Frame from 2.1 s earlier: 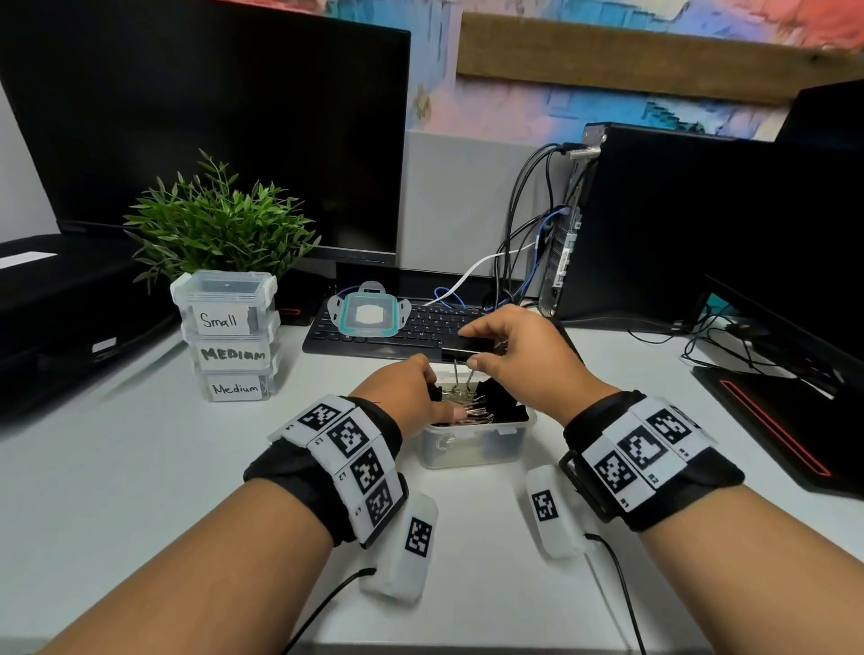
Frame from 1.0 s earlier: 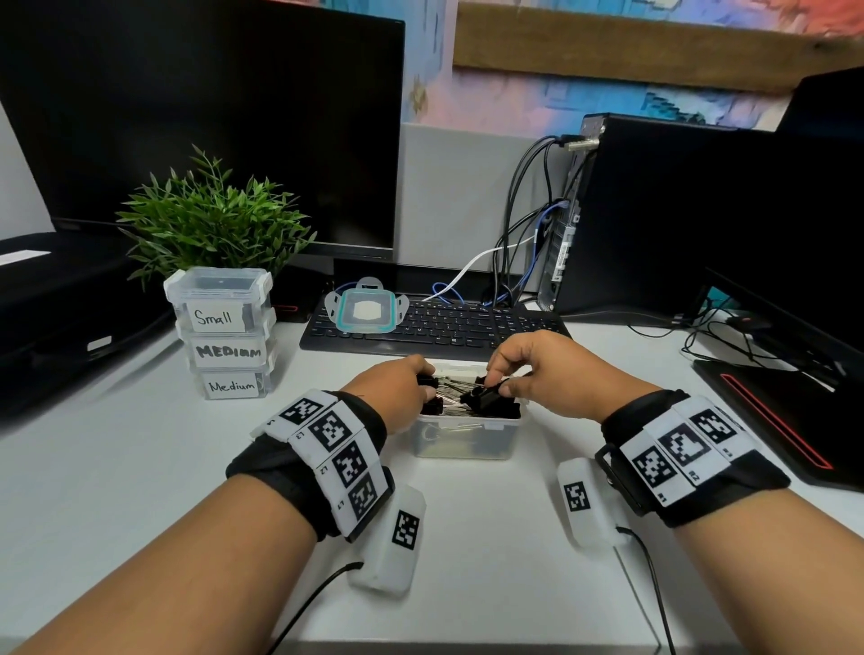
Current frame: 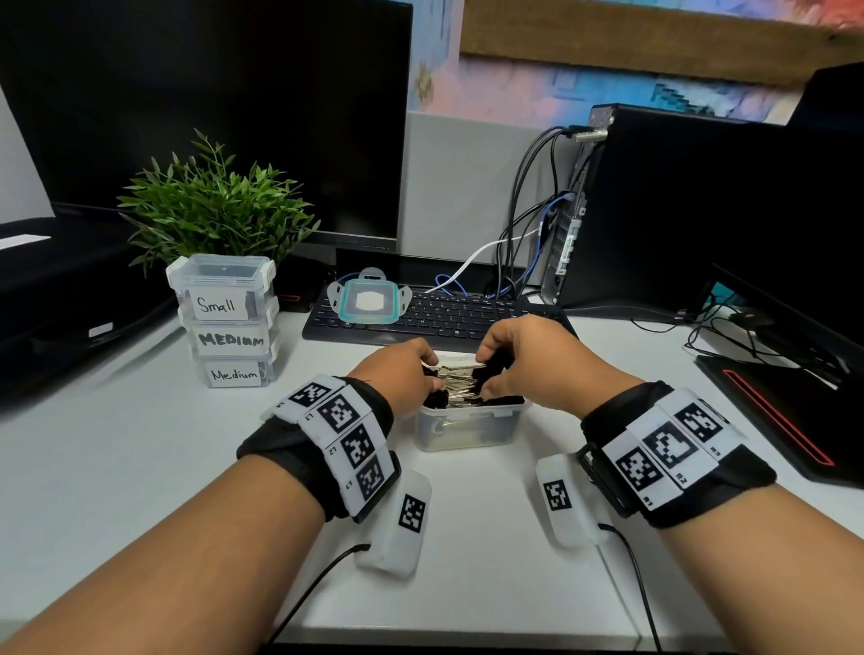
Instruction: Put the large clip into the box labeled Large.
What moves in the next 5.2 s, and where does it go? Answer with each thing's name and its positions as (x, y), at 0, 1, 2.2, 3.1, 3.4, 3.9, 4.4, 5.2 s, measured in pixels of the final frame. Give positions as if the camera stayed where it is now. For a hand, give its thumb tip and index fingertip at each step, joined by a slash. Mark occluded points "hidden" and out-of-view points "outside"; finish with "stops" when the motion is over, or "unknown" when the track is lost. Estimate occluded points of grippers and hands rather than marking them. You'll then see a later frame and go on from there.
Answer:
large black binder clip: (493, 371) (486, 377) (464, 398) (476, 398) (476, 399) (468, 397) (483, 391) (480, 400)
left hand: (440, 376)/(432, 358) (439, 378)/(436, 361) (442, 384)/(438, 371) (467, 395)/(439, 380) (469, 396)/(440, 381) (463, 378)/(439, 379) (470, 384)/(443, 348) (469, 403)/(452, 348)
right hand: (478, 392)/(476, 363) (472, 396)/(483, 370) (475, 388)/(463, 390) (484, 398)/(474, 392) (479, 403)/(472, 393) (471, 408)/(475, 397) (485, 386)/(489, 358) (472, 369)/(463, 369)

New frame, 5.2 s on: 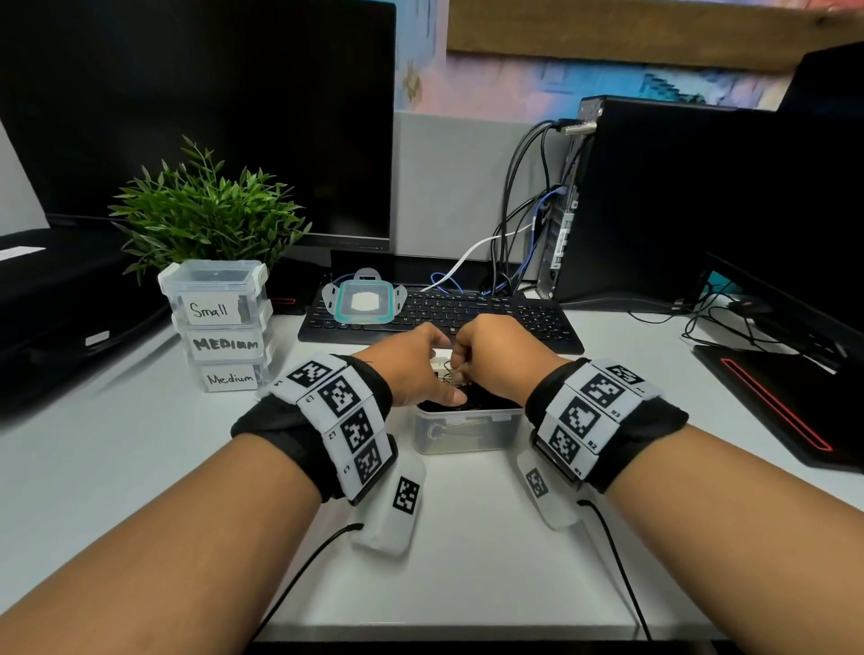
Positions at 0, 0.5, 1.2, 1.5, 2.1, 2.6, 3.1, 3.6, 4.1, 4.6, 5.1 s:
large black binder clip: (475, 396) (468, 399) (467, 397) (463, 395) (450, 397) (457, 395) (468, 345) (473, 318) (469, 354) (458, 362) (456, 366)
left hand: (462, 399)/(446, 345) (459, 391)/(446, 370) (458, 387)/(449, 364) (455, 379)/(453, 374) (462, 379)/(453, 381) (463, 379)/(458, 381) (459, 317)/(463, 330) (469, 352)/(463, 362) (464, 361)/(450, 351) (449, 368)/(455, 354) (444, 378)/(447, 353)
right hand: (466, 365)/(457, 366) (463, 391)/(461, 392) (462, 385)/(465, 390) (458, 384)/(460, 382) (457, 396)/(453, 378) (457, 402)/(462, 386) (466, 338)/(469, 348) (479, 312)/(469, 310) (469, 349)/(468, 347) (469, 370)/(459, 358) (468, 372)/(465, 363)

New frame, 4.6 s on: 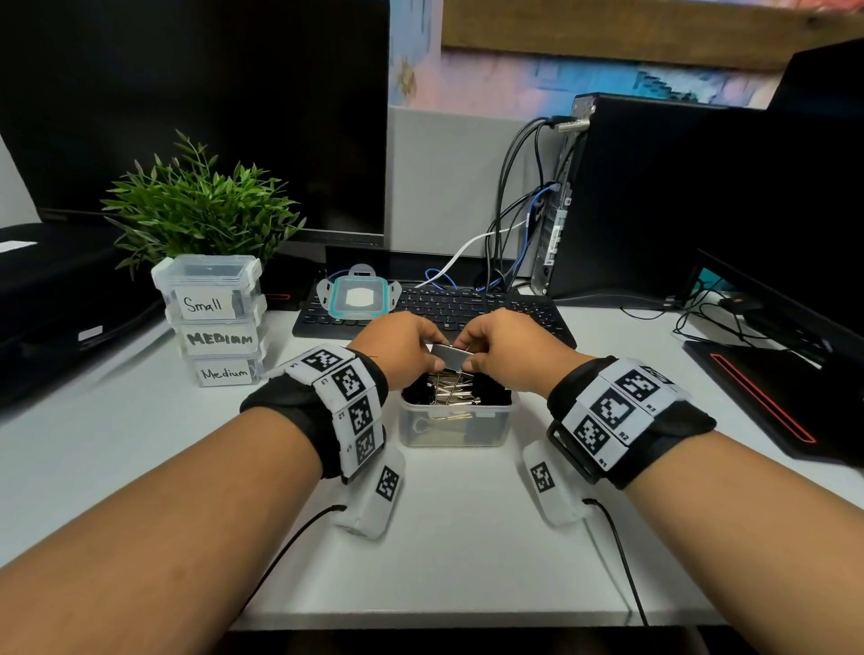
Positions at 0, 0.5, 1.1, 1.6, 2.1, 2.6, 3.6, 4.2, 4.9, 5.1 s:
left hand: (443, 363)/(448, 348) (437, 372)/(440, 348) (436, 373)/(448, 342) (435, 374)/(443, 339) (430, 370)/(439, 351) (429, 371)/(436, 354) (431, 363)/(452, 351) (426, 366)/(431, 355) (427, 379)/(424, 356) (429, 377)/(425, 353)
right hand: (462, 364)/(452, 353) (461, 367)/(458, 358) (460, 367)/(462, 363) (466, 365)/(465, 361) (490, 368)/(462, 358) (480, 372)/(463, 358) (455, 382)/(465, 369) (452, 370)/(473, 362) (451, 371)/(467, 361) (451, 375)/(463, 365)

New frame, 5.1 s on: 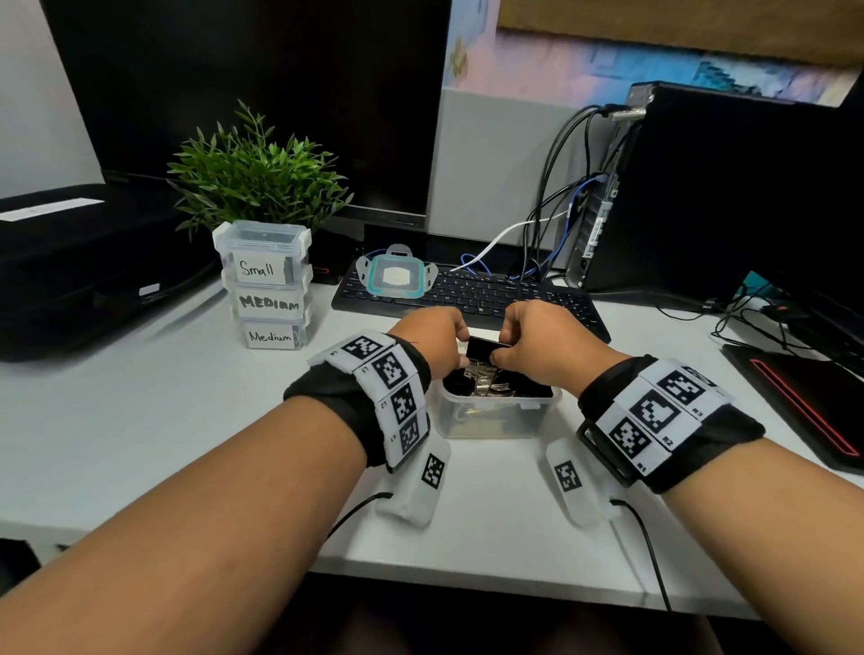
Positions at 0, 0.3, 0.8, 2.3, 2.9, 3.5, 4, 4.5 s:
large black binder clip: (483, 351) (486, 338) (485, 334) (489, 345) stops
clear plastic box of binder clips: (494, 405) (485, 389) (495, 387) (495, 388) (490, 391) (437, 368) stops
left hand: (466, 356)/(463, 332) (464, 346)/(461, 326) (485, 371)/(469, 324) (487, 372)/(495, 325) (491, 363)/(500, 326) (466, 350)/(492, 332) (475, 352)/(495, 332) (483, 377)/(498, 338)
right hand: (489, 355)/(502, 346) (500, 360)/(494, 332) (503, 337)/(493, 335) (513, 341)/(503, 339) (525, 344)/(506, 352) (512, 336)/(495, 339) (520, 361)/(484, 371) (520, 383)/(487, 394)

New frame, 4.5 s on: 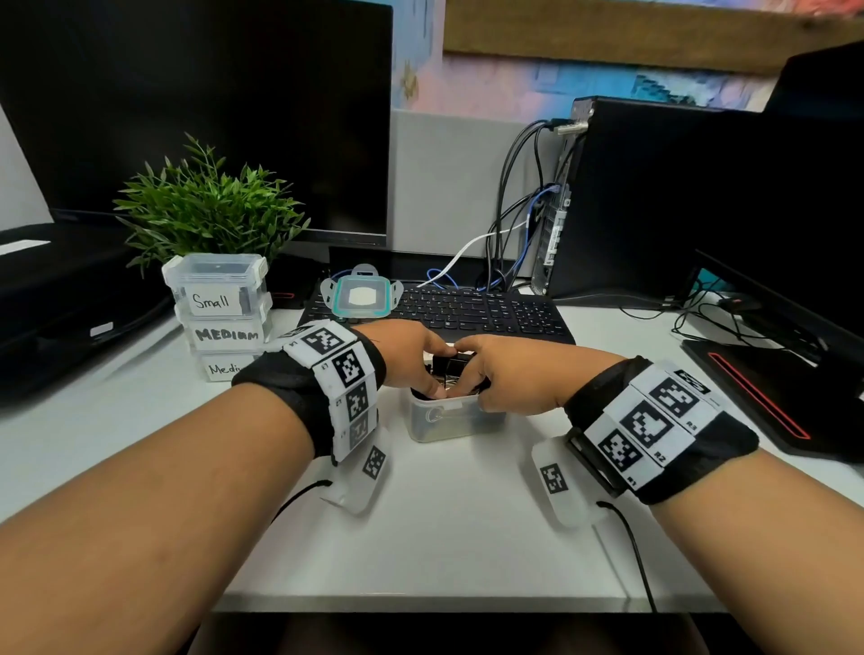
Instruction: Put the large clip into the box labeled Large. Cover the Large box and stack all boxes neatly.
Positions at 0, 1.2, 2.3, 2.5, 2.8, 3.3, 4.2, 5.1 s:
large black binder clip: (451, 365) (410, 348) hidden hidden hidden hidden hidden hidden
clear lid with teal seal and yellow sticker: (362, 296) (362, 296) (362, 299) (381, 294) (413, 278) (432, 296) (417, 340) (403, 348)
left hand: (447, 393)/(460, 353) (380, 361)/(412, 323) (357, 354)/(395, 322) (357, 351)/(395, 319) (359, 355)/(390, 322) (386, 362)/(400, 335) (354, 348)/(359, 350) (384, 322)/(369, 323)
right hand: (481, 396)/(452, 409) (434, 321)/(423, 312) (386, 324)/(386, 307) (397, 317)/(400, 314) (426, 279)/(435, 269) (482, 291)/(472, 273) (460, 342)/(441, 321) (422, 341)/(423, 324)

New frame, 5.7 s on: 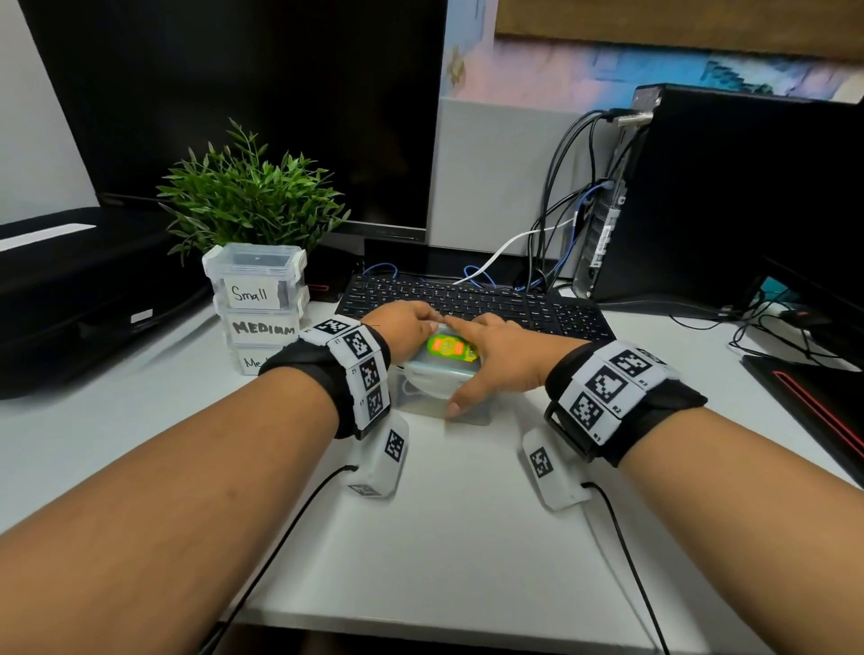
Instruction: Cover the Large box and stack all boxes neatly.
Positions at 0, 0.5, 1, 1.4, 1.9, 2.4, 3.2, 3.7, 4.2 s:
left hand: (437, 321)/(440, 324) (436, 320)/(443, 323) (438, 319)/(442, 322) (441, 320)/(428, 329) (435, 318)/(432, 315) (439, 326)/(426, 326) (426, 366)/(418, 348) (417, 360)/(420, 352) (423, 365)/(437, 341)
right hand: (448, 411)/(446, 314) (438, 396)/(446, 316) (446, 408)/(457, 317) (431, 399)/(450, 322) (429, 379)/(451, 318) (433, 380)/(453, 318) (433, 380)/(447, 322) (431, 377)/(442, 326) (431, 400)/(442, 344)

